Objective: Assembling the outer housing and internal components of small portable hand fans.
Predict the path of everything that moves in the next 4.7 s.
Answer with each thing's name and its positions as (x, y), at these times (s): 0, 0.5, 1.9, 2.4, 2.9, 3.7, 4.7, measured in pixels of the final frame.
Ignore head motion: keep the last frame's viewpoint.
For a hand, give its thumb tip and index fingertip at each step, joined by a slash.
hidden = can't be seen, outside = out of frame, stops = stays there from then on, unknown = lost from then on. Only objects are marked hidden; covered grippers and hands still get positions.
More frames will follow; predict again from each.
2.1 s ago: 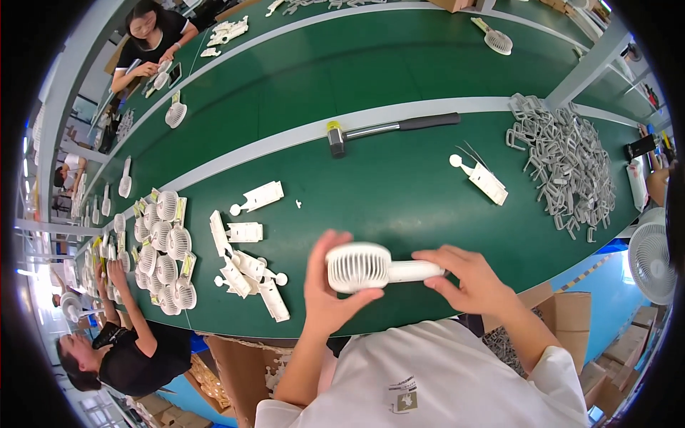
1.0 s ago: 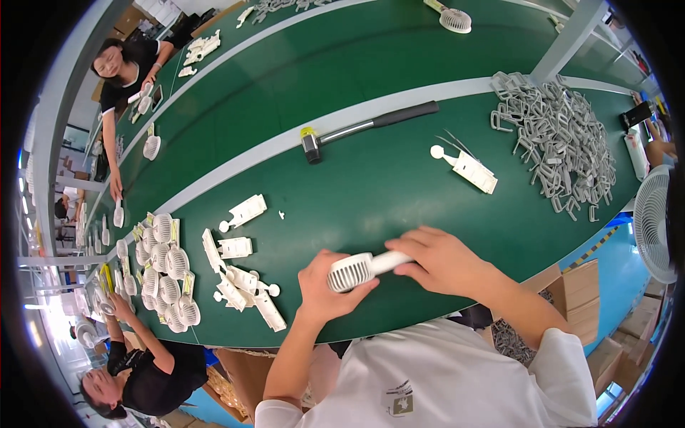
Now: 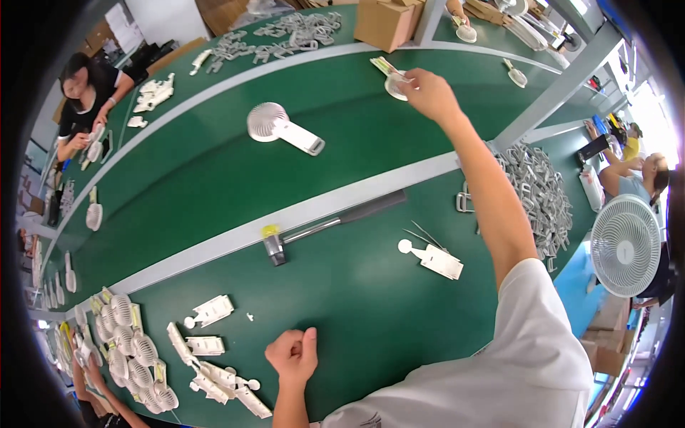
white hand fan: (393, 80) (400, 83) (313, 146) (348, 361) (356, 371) (352, 361) (352, 360)
white handle cover: (437, 260) (431, 269) (444, 231) (416, 327) (434, 336) (403, 333) (386, 336)
gray U-shaped clip: hidden hidden (427, 239) (396, 337) (408, 339) (408, 355) (406, 367)
metal tweezers: (425, 235) (425, 235) (426, 261) (426, 251) stops
left hand: (309, 329)/(302, 345) (312, 300)/(293, 316) (310, 169)/(295, 145) (345, 366)/(328, 353) (363, 368)/(344, 359) (376, 367)/(355, 352) (364, 358)/(363, 352)
right hand: (400, 85)/(406, 78) (437, 282)/(435, 257) (429, 256)/(423, 229) (401, 350)/(386, 324) (414, 350)/(402, 330) (392, 345)/(393, 330) (377, 340)/(380, 332)

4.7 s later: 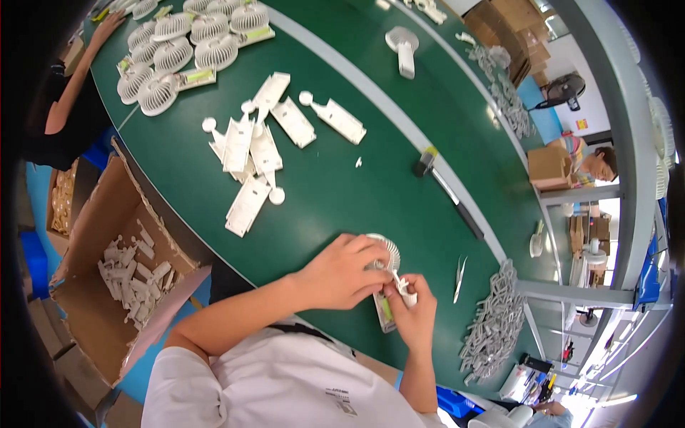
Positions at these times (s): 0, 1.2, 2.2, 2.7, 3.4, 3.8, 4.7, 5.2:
white handle cover: (405, 290) (413, 262) (397, 244) (411, 288) (402, 293) (387, 298) (384, 302) (381, 296)
gray U-shaped clip: (389, 326) (378, 331) (358, 332) (389, 329) hidden hidden hidden hidden
left hand: (377, 287)/(384, 281) (353, 292)/(381, 287) (362, 298)/(375, 295) (364, 310)/(387, 291) (365, 310)/(381, 288) (366, 311)/(378, 290) (368, 299)/(385, 290) (362, 291)/(384, 273)
right hand: (390, 287)/(398, 284) (390, 270)/(406, 267) (381, 269)/(401, 244) (402, 300)/(419, 267) (384, 303)/(390, 275) (380, 305)/(388, 275) (376, 308)/(395, 290) (373, 304)/(387, 289)

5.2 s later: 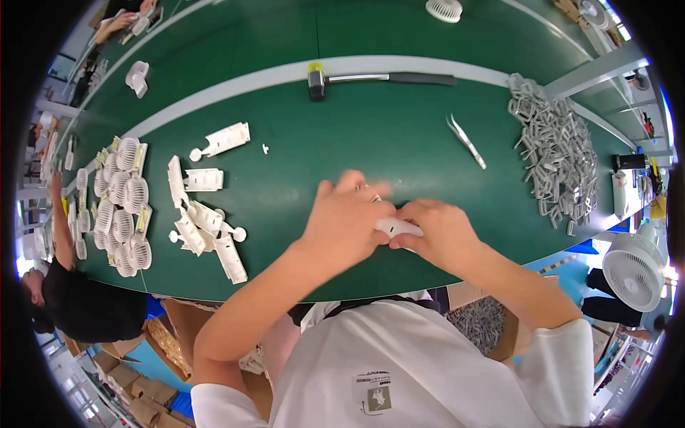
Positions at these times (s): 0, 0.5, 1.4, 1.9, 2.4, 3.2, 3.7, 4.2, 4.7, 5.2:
white hand fan: (383, 219) (334, 265) (330, 274) (349, 235) (378, 240) (397, 244) (462, 88) (322, 4) stops
white hand fan: (443, 9) (443, 9) (443, 9) (443, 9) (443, 9) (443, 9) (443, 9) (443, 9) outside (339, 56)
white handle cover: (398, 227) (384, 270) (368, 275) (389, 265) (414, 253) (412, 280) (470, 110) (324, 16) stops
left hand: (377, 236)/(382, 205) (364, 300)/(300, 228) (354, 281)/(319, 252) (351, 227)/(328, 220) (353, 258)/(330, 202) (297, 183)/(337, 184) (354, 194)/(327, 165) (296, 163)/(284, 130) (325, 1)/outside (305, 81)/(300, 60)
right hand: (396, 240)/(401, 215) (395, 299)/(399, 263) (370, 303)/(372, 269) (356, 268)/(369, 241) (394, 278)/(390, 237) (398, 303)/(380, 300) (469, 116)/(452, 123) (473, 92)/(473, 81) (517, 171)/(514, 147) (490, 98)/(503, 74)

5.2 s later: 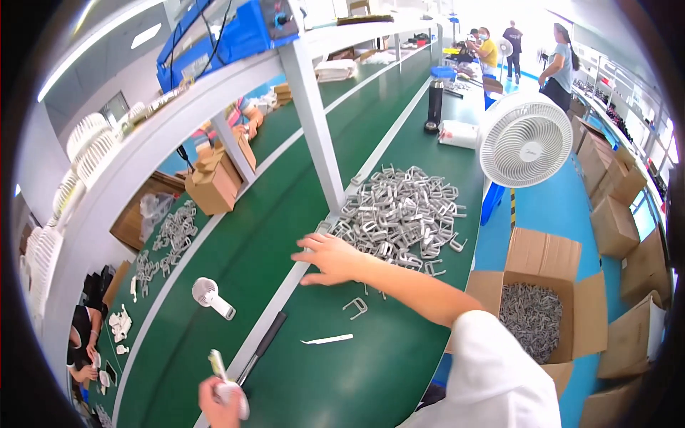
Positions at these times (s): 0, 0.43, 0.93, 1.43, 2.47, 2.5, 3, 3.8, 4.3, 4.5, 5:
white hand fan: (226, 385) (319, 426) outside outside outside outside outside outside stops
white handle cover: outside outside outside outside outside outside outside outside outside outside (309, 359)
gray U-shaped clip: (354, 308) (354, 308) (323, 323) (362, 390) (357, 391) (357, 390) (356, 397) (330, 401) (330, 404) (328, 407) (328, 410)
left hand: (233, 391)/(220, 382) outside/(317, 427) outside outside outside outside outside outside outside outside/(221, 425) outside
right hand: (310, 289)/(298, 261) (328, 293)/(316, 281) (321, 335)/(311, 316) (379, 403)/(346, 385) (365, 402)/(342, 398) (365, 402)/(342, 397) (363, 408)/(339, 405) (333, 389)/(313, 383) (332, 398)/(323, 394) (330, 400)/(313, 392) (322, 364)/(314, 356)

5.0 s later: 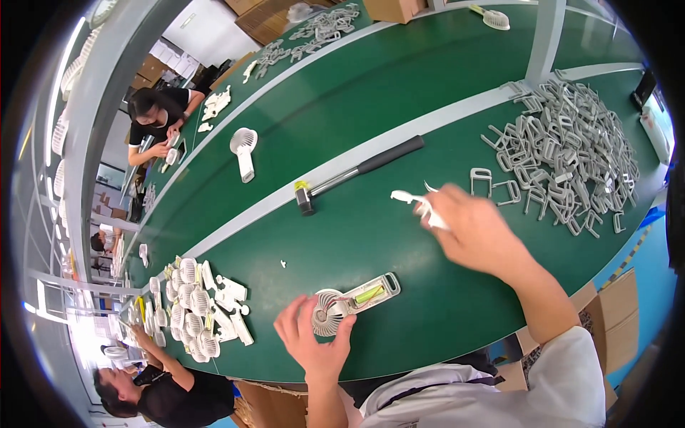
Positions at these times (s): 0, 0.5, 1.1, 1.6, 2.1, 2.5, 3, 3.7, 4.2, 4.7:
white hand fan: (351, 304) (393, 306) (391, 304) (400, 301) (414, 293) (411, 293) (393, 330) (411, 311) stops
white handle cover: (426, 210) (402, 286) (406, 293) (413, 289) (423, 243) (387, 262) (345, 322) (371, 271) (369, 290) (413, 327)
gray U-shaped clip: (391, 284) (444, 324) (446, 326) (451, 327) (457, 319) (452, 321) (419, 364) (427, 364) (443, 356) hidden
left hand: (348, 312)/(324, 300) (385, 317)/(371, 305) (386, 315)/(379, 308) (404, 329)/(398, 305) (397, 329)/(410, 302) (399, 329)/(408, 304) (382, 347)/(389, 331) (396, 340)/(405, 325) (399, 343)/(410, 321) (416, 341)/(414, 318)
right hand: (434, 228)/(433, 212) (399, 304)/(403, 285) (406, 312)/(403, 299) (411, 310)/(408, 292) (413, 283)/(408, 265) (388, 296)/(394, 280) (373, 312)/(361, 300) (386, 307)/(384, 273) (391, 308)/(380, 277) (419, 334)/(392, 313)

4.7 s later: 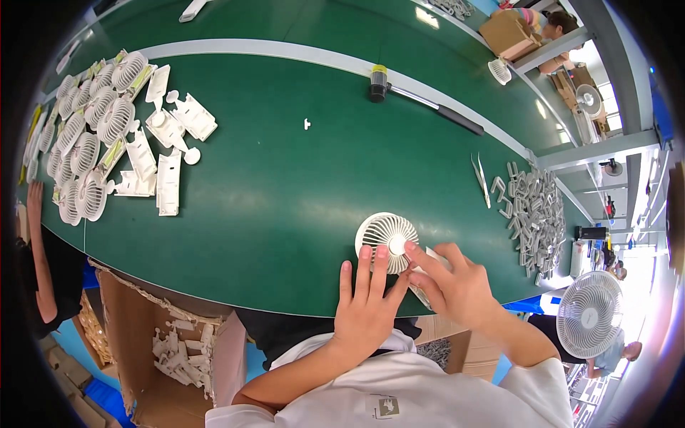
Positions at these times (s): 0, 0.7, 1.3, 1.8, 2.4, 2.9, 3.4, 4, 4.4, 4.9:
white hand fan: (396, 255) (393, 253) (393, 250) (390, 255) (388, 270) (383, 287) (394, 305) (363, 262) (375, 241) (388, 231)
white handle cover: (424, 270) (412, 278) (414, 277) (419, 279) (411, 285) (409, 289) (419, 314) (410, 280) (403, 256) (400, 284)
left hand: (389, 289)/(405, 263) (390, 296)/(396, 276) (393, 282)/(407, 263) (387, 280)/(392, 268) (384, 300)/(378, 223) (380, 306)/(381, 257) (382, 326)/(400, 260) (382, 269)/(365, 239) (381, 237)/(366, 214) (360, 200)/(390, 163)
right hand: (416, 281)/(410, 248) (408, 294)/(405, 249) (411, 290)/(421, 267) (407, 291)/(417, 269) (400, 299)/(409, 269) (398, 303)/(402, 278) (429, 312)/(409, 324) (373, 285)/(381, 264) (394, 274)/(397, 247) (391, 331)/(415, 279)

